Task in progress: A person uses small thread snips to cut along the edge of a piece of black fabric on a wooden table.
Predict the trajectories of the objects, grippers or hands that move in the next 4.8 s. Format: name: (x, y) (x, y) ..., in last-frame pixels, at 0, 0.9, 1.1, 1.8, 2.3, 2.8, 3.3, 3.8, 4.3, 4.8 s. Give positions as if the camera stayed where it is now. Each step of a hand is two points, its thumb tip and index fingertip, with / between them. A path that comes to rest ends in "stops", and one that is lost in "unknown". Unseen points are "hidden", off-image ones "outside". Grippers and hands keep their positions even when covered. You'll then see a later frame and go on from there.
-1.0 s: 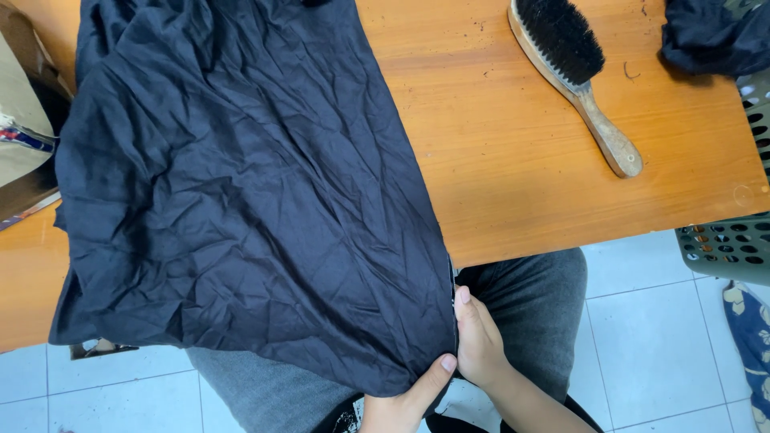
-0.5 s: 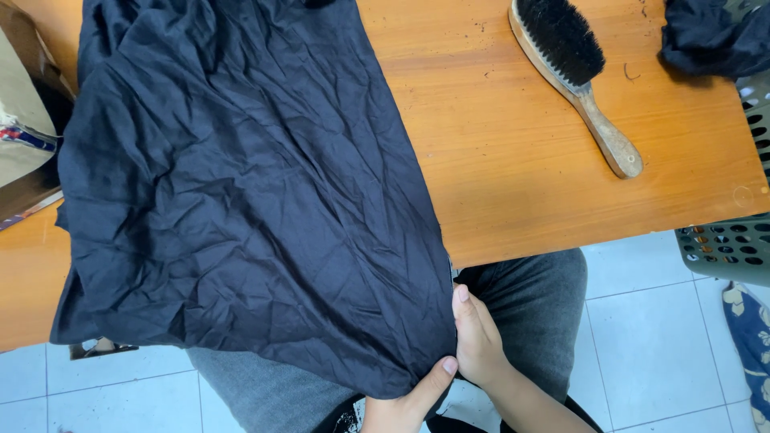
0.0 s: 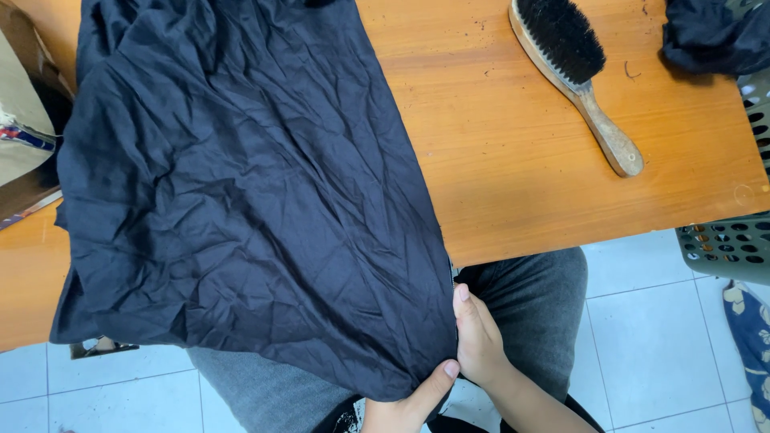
large black fabric piece: (247, 195) (251, 179) (249, 178) (220, 169) (250, 165) (275, 161) (259, 152) (259, 148) (264, 154) (267, 158)
small thread snips: (455, 283) (495, 305) (492, 299) (428, 377) (468, 345) (490, 325) (487, 314) (496, 328) (476, 315) (465, 319)
left hand: (453, 365)/(423, 313) (438, 358)/(433, 337) (430, 359)/(430, 340) (344, 42)/(308, 27) outside (338, 8)/outside (436, 340)/(420, 355) (452, 336)/(455, 319) (446, 330)/(450, 315) (451, 332)/(458, 318)
right hand: (462, 286)/(426, 313) (523, 294)/(478, 317) (463, 315)/(472, 326) (413, 392)/(438, 392) (439, 356)/(462, 362) (461, 338)/(486, 340) (451, 331)/(483, 341) (481, 320)/(472, 341) (499, 306)/(456, 323) (479, 309)/(444, 323)

